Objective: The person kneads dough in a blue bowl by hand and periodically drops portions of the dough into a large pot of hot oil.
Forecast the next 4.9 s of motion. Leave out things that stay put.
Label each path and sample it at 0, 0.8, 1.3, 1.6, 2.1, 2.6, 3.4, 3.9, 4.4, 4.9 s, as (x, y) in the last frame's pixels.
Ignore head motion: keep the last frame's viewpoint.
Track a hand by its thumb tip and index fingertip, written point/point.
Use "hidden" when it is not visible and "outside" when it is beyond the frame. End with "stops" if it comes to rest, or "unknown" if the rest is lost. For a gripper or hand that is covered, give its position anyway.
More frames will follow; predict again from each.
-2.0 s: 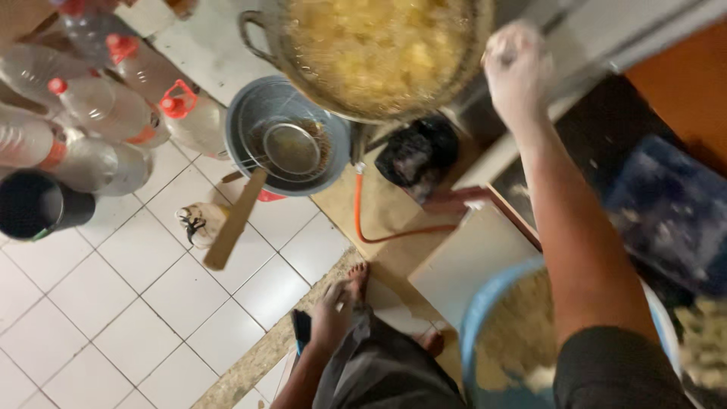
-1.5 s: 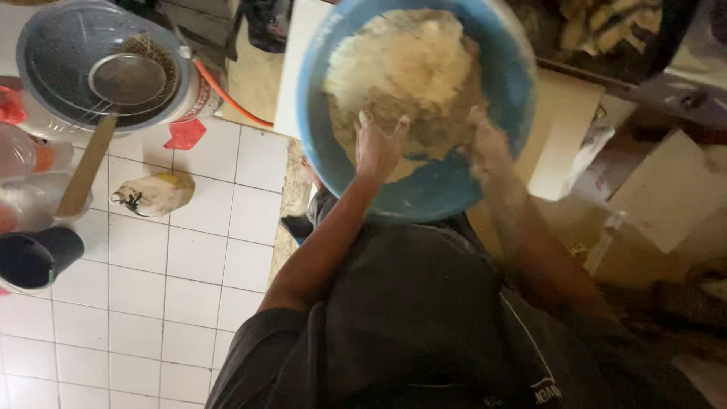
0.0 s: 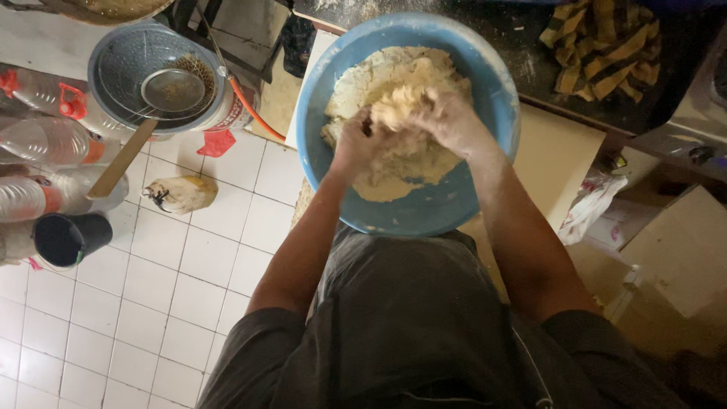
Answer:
floury dough mass: (395, 136) (395, 137) (368, 157) (368, 157) (368, 157) (368, 157) (411, 131) (412, 140) (427, 113) (408, 135)
flour-coated dough piece: (400, 107) (424, 83) (427, 80) (394, 57) outside outside hidden hidden hidden hidden
left hand: (386, 129)/(384, 118) (366, 109)/(350, 78) (383, 108)/(377, 94) (363, 111)/(343, 91) (244, 229)/(246, 239) (234, 235)/(231, 228) (373, 93)/(357, 101) (397, 110)/(400, 115) (399, 67)/(393, 78) (381, 110)/(364, 104)
right hand: (415, 117)/(417, 101) (416, 114)/(419, 104) (425, 94)/(435, 93) (387, 79)/(398, 76) outside outside (458, 117)/(446, 122) (422, 133)/(411, 138) (446, 93)/(433, 95) (439, 111)/(426, 113)

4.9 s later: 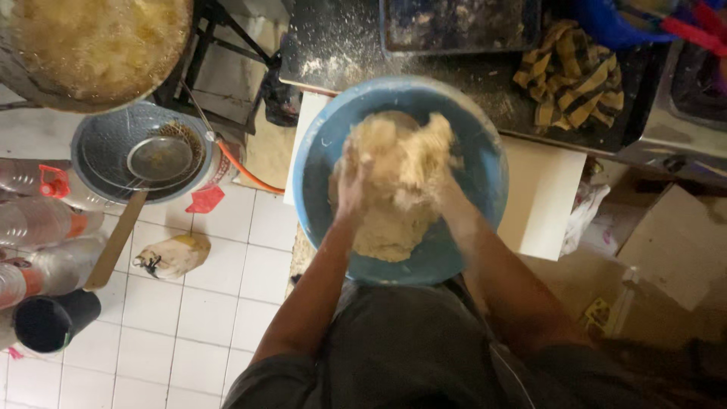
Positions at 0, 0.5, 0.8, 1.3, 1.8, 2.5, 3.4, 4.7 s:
floury dough mass: (394, 176) (390, 180) (391, 174) (392, 174) (383, 147) (378, 211) (397, 232) (397, 232)
flour-coated dough piece: hidden hidden hidden hidden hidden (346, 191) (358, 202) (339, 153)
flour-coated dough piece: hidden hidden hidden hidden hidden hidden (423, 172) (416, 187)
left hand: (365, 156)/(349, 150) (373, 142)/(370, 144) (354, 161)/(345, 168) (371, 165)/(365, 161) (358, 137)/(360, 129) (355, 193)/(345, 181) (350, 212)/(349, 205) (343, 157)/(340, 143)
right hand: (421, 149)/(409, 151) (399, 148)/(390, 145) (425, 162)/(417, 159) (434, 159)/(414, 157) (407, 130)/(398, 135) (375, 204)/(381, 180) (416, 177)/(410, 171) (411, 196)/(418, 187)

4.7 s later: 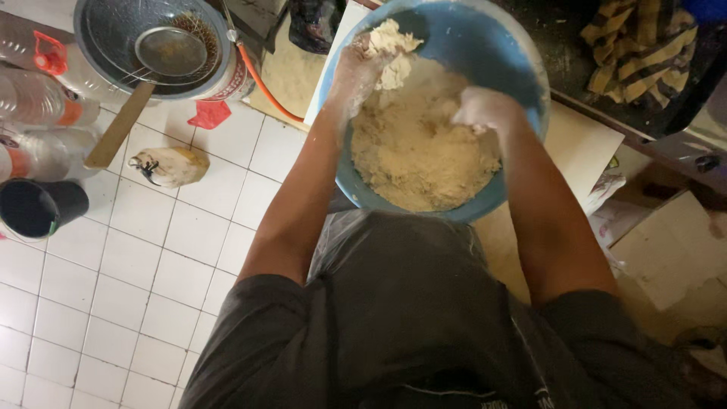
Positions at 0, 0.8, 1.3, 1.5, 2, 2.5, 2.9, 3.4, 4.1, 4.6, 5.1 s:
flour-coated dough piece: (391, 49) (430, 103) (406, 72) (396, 51) (389, 93) (405, 89) (421, 71) (399, 47) (424, 40) (419, 61) (398, 87)
flour-coated dough piece: (457, 114) (469, 77) (452, 80) (453, 86) (457, 99) (502, 88) (488, 86) (498, 49) (484, 28) outside outside
left hand: (395, 53)/(395, 38) (444, 120)/(438, 86) (407, 74)/(403, 51) (406, 52)/(394, 14) (393, 89)/(384, 84) (412, 85)/(403, 85) (404, 76)/(411, 59) (402, 48)/(401, 39) (423, 52)/(421, 42) (416, 64)/(416, 68) (408, 97)/(405, 97)
right hand: (450, 121)/(458, 115) (480, 74)/(470, 62) (446, 86)/(449, 71) (403, 114)/(395, 113) (463, 100)/(459, 96) (494, 98)/(492, 85) (483, 94)/(483, 80) (484, 53)/(489, 43) (483, 29)/(497, 21) unknown

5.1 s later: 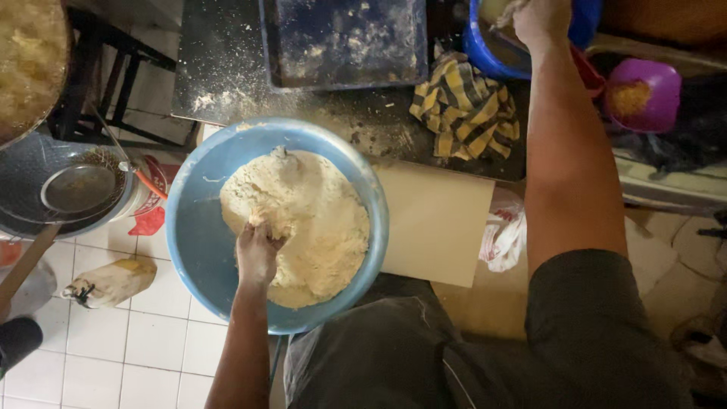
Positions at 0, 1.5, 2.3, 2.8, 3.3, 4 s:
flour-coated dough piece: (265, 219) (238, 249) (241, 253) (230, 254) (215, 276) (211, 272)
left hand: (276, 227)/(276, 224) (220, 239)/(234, 226) (257, 280)/(219, 233) (256, 280)/(218, 233) (242, 303)/(213, 252) (205, 293)/(194, 257)
right hand: outside (251, 271)/(248, 256) (263, 256)/(261, 239) (259, 283)/(252, 266) (242, 311)/(220, 277) (233, 300)/(231, 267)

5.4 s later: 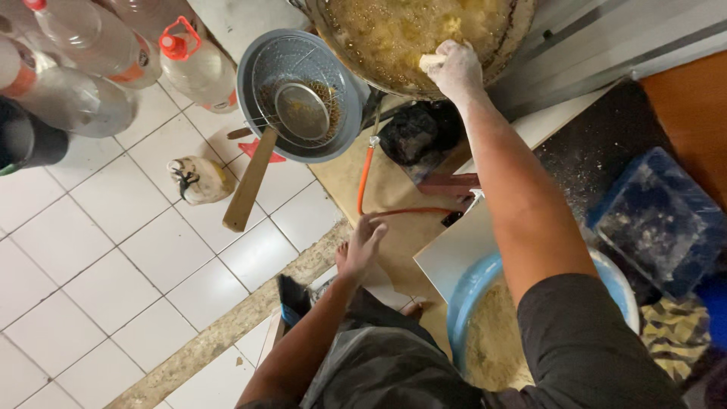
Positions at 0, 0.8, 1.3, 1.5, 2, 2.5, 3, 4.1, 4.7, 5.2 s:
floury dough mass: (498, 335) (498, 335) (513, 323) (533, 353) (570, 392) stops
flour-coated dough piece: hidden hidden hidden (511, 274) (524, 287) (509, 294) (511, 305) (535, 284) (535, 288) (547, 309)
flour-coated dough piece: hidden hidden hidden (555, 315) (562, 307) (569, 300) (533, 314) (582, 320) (582, 338) (581, 327)
left hand: (382, 225)/(379, 213) (521, 283)/(497, 245) (515, 273)/(501, 258) (507, 265)/(497, 265) (516, 276)/(528, 278) (509, 291)/(506, 287) (519, 318)/(514, 298) (531, 299)/(510, 280) (535, 294)/(532, 279) (538, 321)/(556, 300)
right hand: (432, 69)/(439, 53) (589, 318)/(584, 320) (505, 298)/(518, 278) (560, 309)/(546, 292) (503, 320)/(509, 297) (577, 307)/(581, 291) (538, 311)/(530, 296) (565, 327)/(574, 308) (571, 342)/(583, 329) (481, 287)/(488, 279)

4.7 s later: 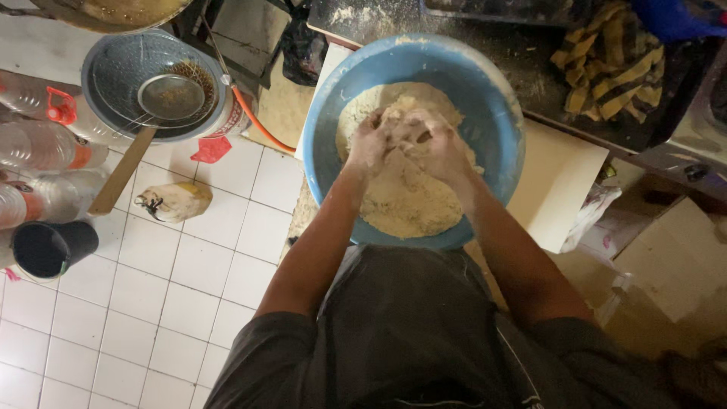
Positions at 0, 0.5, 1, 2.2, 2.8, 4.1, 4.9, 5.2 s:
flour-coated dough piece: (394, 116) (390, 123) (400, 88) (391, 113) (400, 112) (398, 127) hidden hidden
flour-coated dough piece: (420, 123) (439, 116) (455, 111) (432, 115) (445, 142) (434, 120) (452, 124) (459, 126)
left hand: (392, 121)/(391, 111) (389, 139)/(392, 110) (400, 92)/(390, 78) (405, 115)/(402, 112) (408, 113)/(406, 94) (407, 129)/(409, 121) (398, 123)/(390, 132) (412, 129)/(391, 103)
right hand: (409, 133)/(421, 115) (385, 154)/(392, 143) (452, 122)/(449, 121) (448, 97)/(446, 108) (439, 146)/(438, 136) (439, 106)/(434, 108) (447, 179)/(447, 161) (470, 120)/(463, 112)

